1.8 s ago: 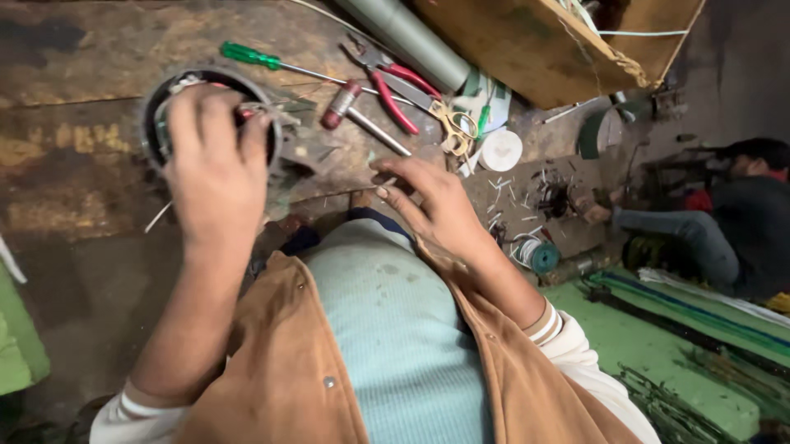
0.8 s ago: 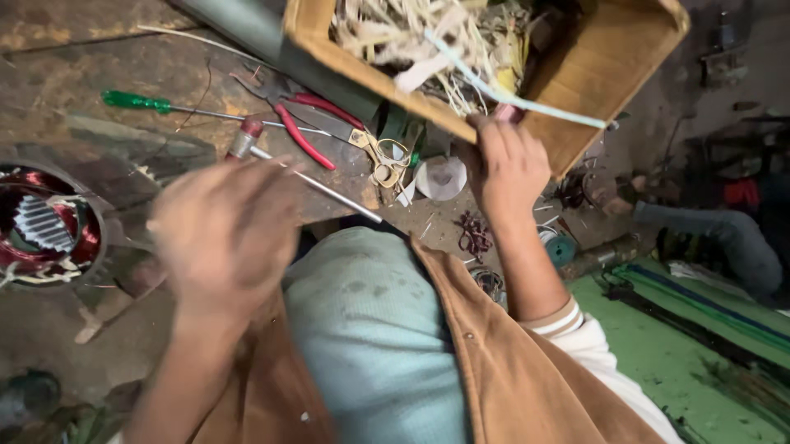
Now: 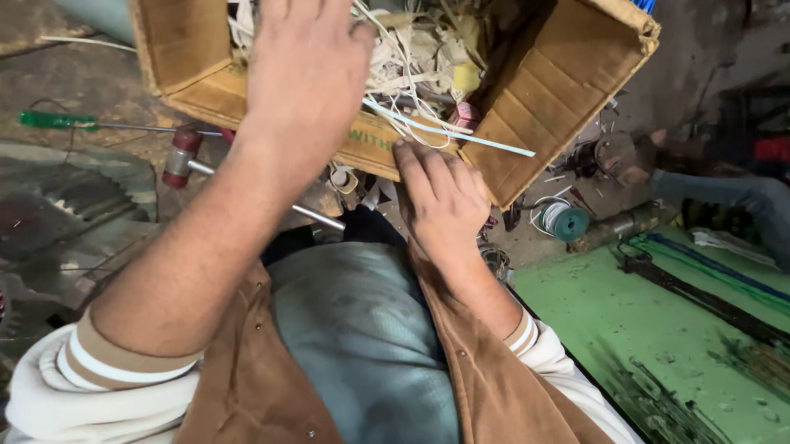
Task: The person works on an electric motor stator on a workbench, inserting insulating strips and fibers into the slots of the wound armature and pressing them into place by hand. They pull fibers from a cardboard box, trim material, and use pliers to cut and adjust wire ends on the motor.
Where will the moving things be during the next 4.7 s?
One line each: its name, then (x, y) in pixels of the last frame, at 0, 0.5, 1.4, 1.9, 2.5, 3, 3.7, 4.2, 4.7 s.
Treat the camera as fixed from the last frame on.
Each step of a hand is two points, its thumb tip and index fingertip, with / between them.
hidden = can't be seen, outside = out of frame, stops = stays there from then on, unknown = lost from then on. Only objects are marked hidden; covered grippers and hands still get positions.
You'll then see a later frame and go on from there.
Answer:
brown cardboard box: (401, 80) (389, 81) (416, 64) (418, 69) (415, 69) (408, 73) (405, 71) (407, 52) (411, 28)
tangle of white fiber and sleeving scraps: (395, 59) (399, 51) (407, 34) (425, 27) (447, 17) (409, 42) (391, 51) (401, 32) outside
right hand: (403, 170)/(401, 141) (405, 173)/(402, 141) (403, 167)/(407, 133) (405, 166)/(404, 130) (404, 169)/(401, 136) (404, 168)/(400, 131) (400, 157)/(398, 129) (403, 143)/(398, 113) (400, 142)/(401, 104)

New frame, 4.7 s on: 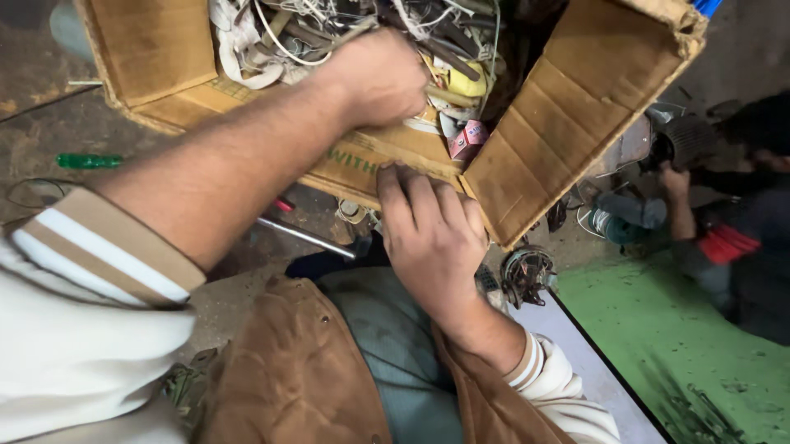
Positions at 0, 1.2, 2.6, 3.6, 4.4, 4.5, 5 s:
brown cardboard box: (395, 92) (244, 140) stops
brass-handled scissors: (351, 211) (351, 211) (327, 174) (372, 215) (296, 215) (309, 223) (309, 223)
tangle of white fiber and sleeving scraps: (352, 31) (225, 6) stops
short beige insulating sleeve: hidden (219, 216) (227, 199) (265, 217) (200, 342) (166, 384) outside
left hand: (407, 97)/(390, 95) (262, 179)/(250, 127) (241, 157)/(241, 149) (282, 197)/(290, 174) (218, 313)/(221, 300) (195, 346)/(196, 332) outside
right hand: (393, 197)/(390, 162) (337, 203)/(329, 181) (337, 190)/(330, 170) (360, 275)/(366, 261) (277, 295)/(240, 277) (234, 348)/(201, 330) outside

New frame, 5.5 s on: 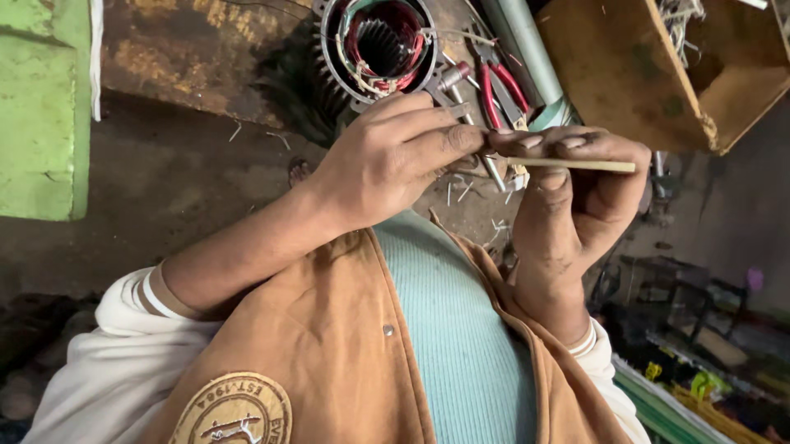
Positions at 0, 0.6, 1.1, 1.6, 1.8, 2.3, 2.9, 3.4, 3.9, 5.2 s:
electric motor stator with copper windings: (380, 47) (373, 73) (367, 96) (369, 72) (364, 60) (362, 56) (380, 55) stops
short beige insulating sleeve: (571, 164) (506, 171) (402, 131) (329, 89) (311, 98) (316, 86) (333, 86) stops
long cream insulating sleeve: (479, 22) (479, 22) (479, 22) (479, 22) (479, 22) (479, 22) (479, 22) (555, 18) (576, 23) (486, 56)
left hand: (440, 151)/(476, 130) (399, 126)/(412, 116) (333, 96)/(349, 79) (350, 91)/(346, 75) (330, 102)/(314, 86) (337, 92)/(315, 64) outside (232, 206)/(221, 180) (394, 177)/(389, 159) (252, 147)/(251, 141)
right hand: (547, 171)/(571, 153) (477, 154)/(492, 152) (373, 110)/(385, 104) (441, 167)/(455, 167) (468, 183)/(479, 182) unknown

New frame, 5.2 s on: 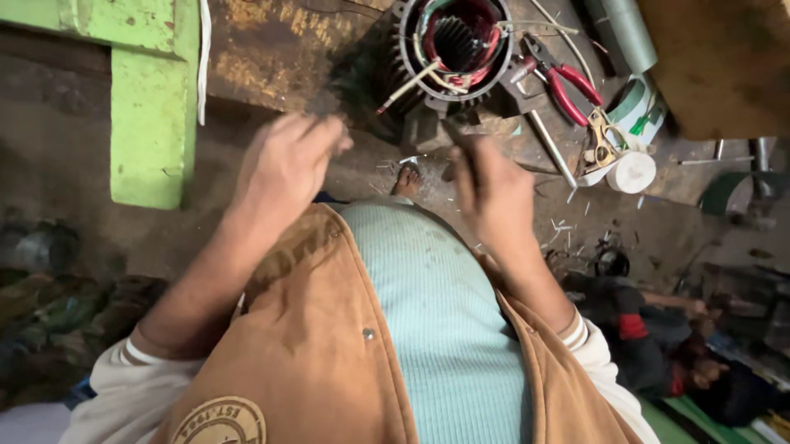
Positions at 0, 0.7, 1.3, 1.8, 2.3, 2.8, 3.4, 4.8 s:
thin dark scraping blade: (454, 133) (371, 145) (374, 149) (350, 156) (358, 141) (350, 144) (337, 147) (349, 144)
left hand: (339, 136)/(340, 130) (299, 144)/(310, 129) (309, 145)/(312, 133) (327, 149)/(324, 153) (298, 134)/(317, 114) (296, 137)/(309, 121) (323, 143)/(328, 139) (295, 140)/(316, 122)
right hand: (454, 156)/(460, 148) (381, 145)/(389, 127) (374, 163)/(381, 145) (363, 166)/(365, 145) (372, 150)/(377, 126) (364, 154)/(367, 138) (359, 166)/(360, 143) (365, 154)/(368, 135)

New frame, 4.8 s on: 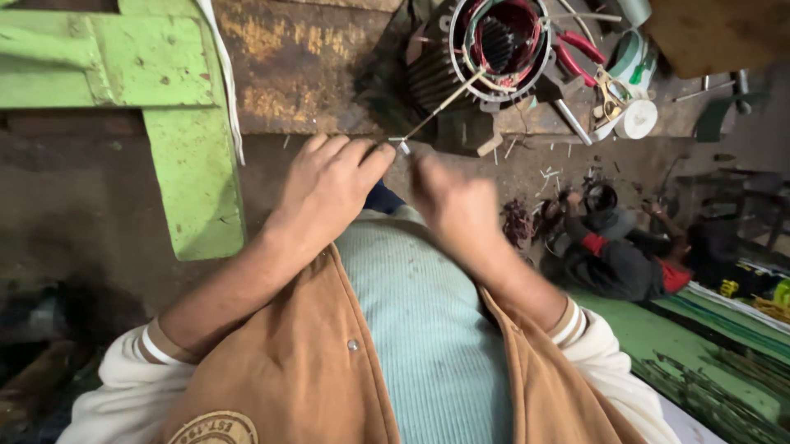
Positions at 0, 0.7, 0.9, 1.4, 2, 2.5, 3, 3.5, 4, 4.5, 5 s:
thin dark scraping blade: (412, 158) (477, 121) (422, 128) (414, 145) (444, 131) (439, 137) (445, 144) (439, 135) (444, 123) (443, 125) (434, 150)
left hand: (370, 168)/(387, 147) (390, 148)/(394, 140) (363, 152)/(382, 135) (363, 158)/(380, 138) (367, 158)/(380, 141) (366, 160)/(376, 145) (402, 166)/(403, 162) (361, 159)/(382, 144) (364, 164)/(383, 149) (366, 165)/(383, 152) (384, 160)/(383, 155)
right hand: (428, 165)/(429, 147) (462, 146)/(470, 125) (424, 151)/(432, 136) (424, 149)/(436, 148) (427, 154)/(438, 152) (427, 156)/(437, 152) (439, 161)/(443, 151) (419, 161)/(424, 156) (418, 150)/(431, 148) (420, 153)/(432, 148) (429, 162)/(434, 149)

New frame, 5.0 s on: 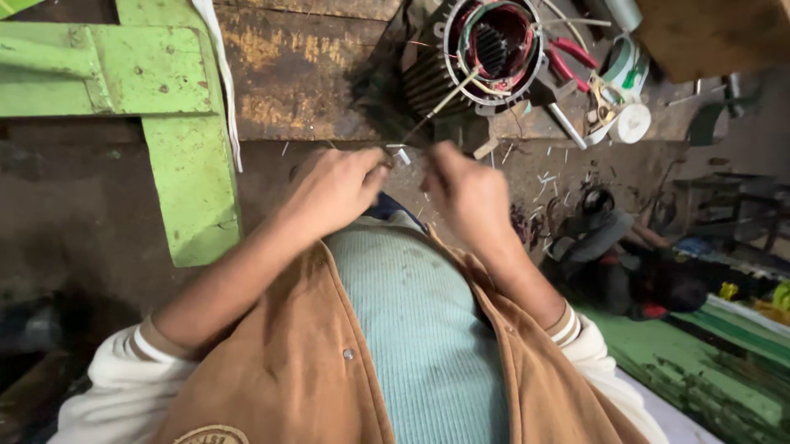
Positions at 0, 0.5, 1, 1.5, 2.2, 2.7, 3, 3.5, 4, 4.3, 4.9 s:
thin dark scraping blade: (428, 154) (422, 138) (426, 128) (428, 125) (398, 150) (395, 156) (422, 144) (399, 167) (395, 155) (415, 146) (428, 131)
left hand: (379, 165)/(378, 160) (345, 155)/(371, 139) (350, 168)/(377, 149) (352, 168)/(377, 149) (375, 159)/(378, 157) (351, 167)/(370, 151) (352, 174)/(375, 158) (371, 173)/(378, 159) (357, 162)/(376, 154) (356, 168)/(379, 158) (359, 173)/(379, 161)
right hand: (423, 167)/(428, 153) (414, 164)/(415, 153) (411, 150)/(422, 151) (415, 153)/(426, 147) (407, 154)/(419, 151) (407, 165)/(419, 150) (414, 162)/(425, 160) (406, 175)/(414, 167) (413, 151)/(419, 139) (414, 160)/(422, 156) (412, 152)/(420, 147)

